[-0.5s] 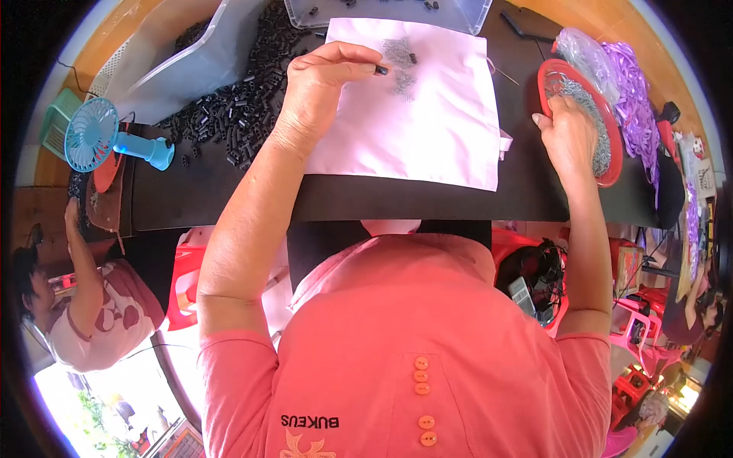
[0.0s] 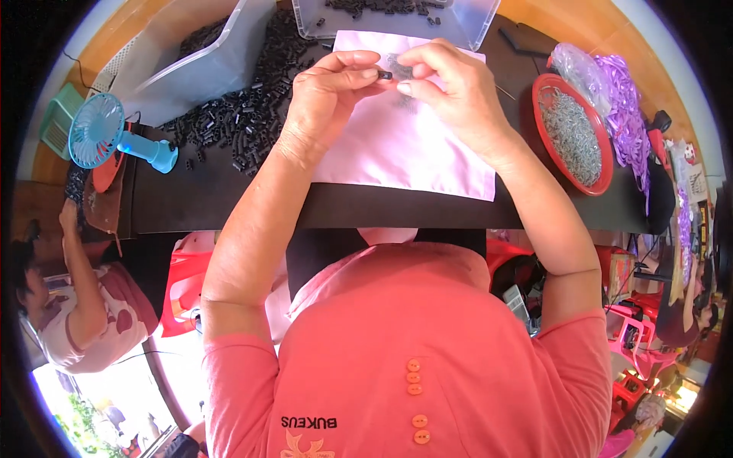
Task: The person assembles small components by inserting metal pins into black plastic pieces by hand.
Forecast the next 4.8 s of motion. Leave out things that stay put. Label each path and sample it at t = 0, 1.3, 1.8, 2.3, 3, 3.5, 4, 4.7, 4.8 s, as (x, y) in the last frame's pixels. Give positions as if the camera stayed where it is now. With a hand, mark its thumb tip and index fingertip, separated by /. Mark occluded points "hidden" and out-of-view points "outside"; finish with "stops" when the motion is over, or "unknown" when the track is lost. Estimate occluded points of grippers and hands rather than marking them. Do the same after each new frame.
small black plastic piece: (385, 74) (353, 66) (353, 64) (353, 63) (350, 63) (371, 70) (376, 76) (383, 94) (383, 92)
left hand: (365, 69)/(373, 57) (336, 47)/(344, 50) (332, 49)/(337, 48) (350, 65)/(350, 64) (347, 66)/(350, 63) (372, 79)/(372, 72) (379, 84)/(378, 77) (384, 101)/(381, 97) (383, 101)/(380, 97)
right hand: (407, 86)/(412, 68) (365, 98)/(360, 93) (368, 105)/(357, 106) (379, 76)/(375, 71) (381, 86)/(372, 82) (380, 64)/(374, 59) (386, 62)/(385, 54) (426, 72)/(424, 67) (428, 73)/(425, 67)

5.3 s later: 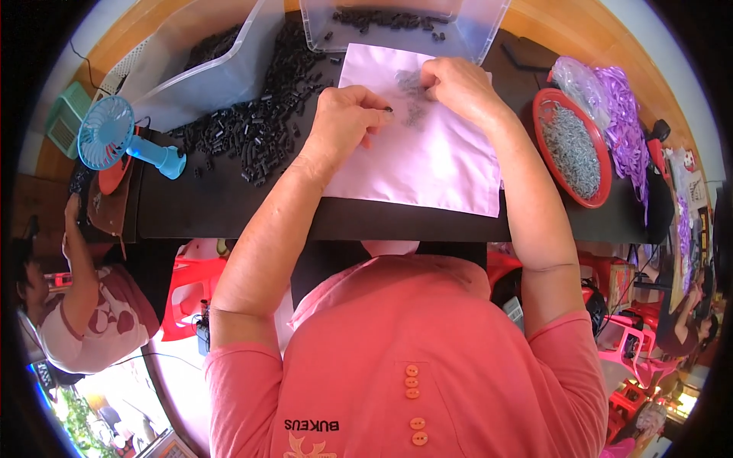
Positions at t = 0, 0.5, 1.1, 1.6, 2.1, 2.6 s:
small black plastic piece: (388, 109) (390, 98) (387, 90) stops
small black plastic piece: (425, 87) (391, 88) stops
left hand: (388, 118)/(385, 113) (387, 101)/(387, 94) (383, 96)/(385, 91) stops
right hand: (432, 92)/(432, 85) (401, 84)/(397, 80) (397, 83)/(396, 75) (391, 85)/(388, 80) stops

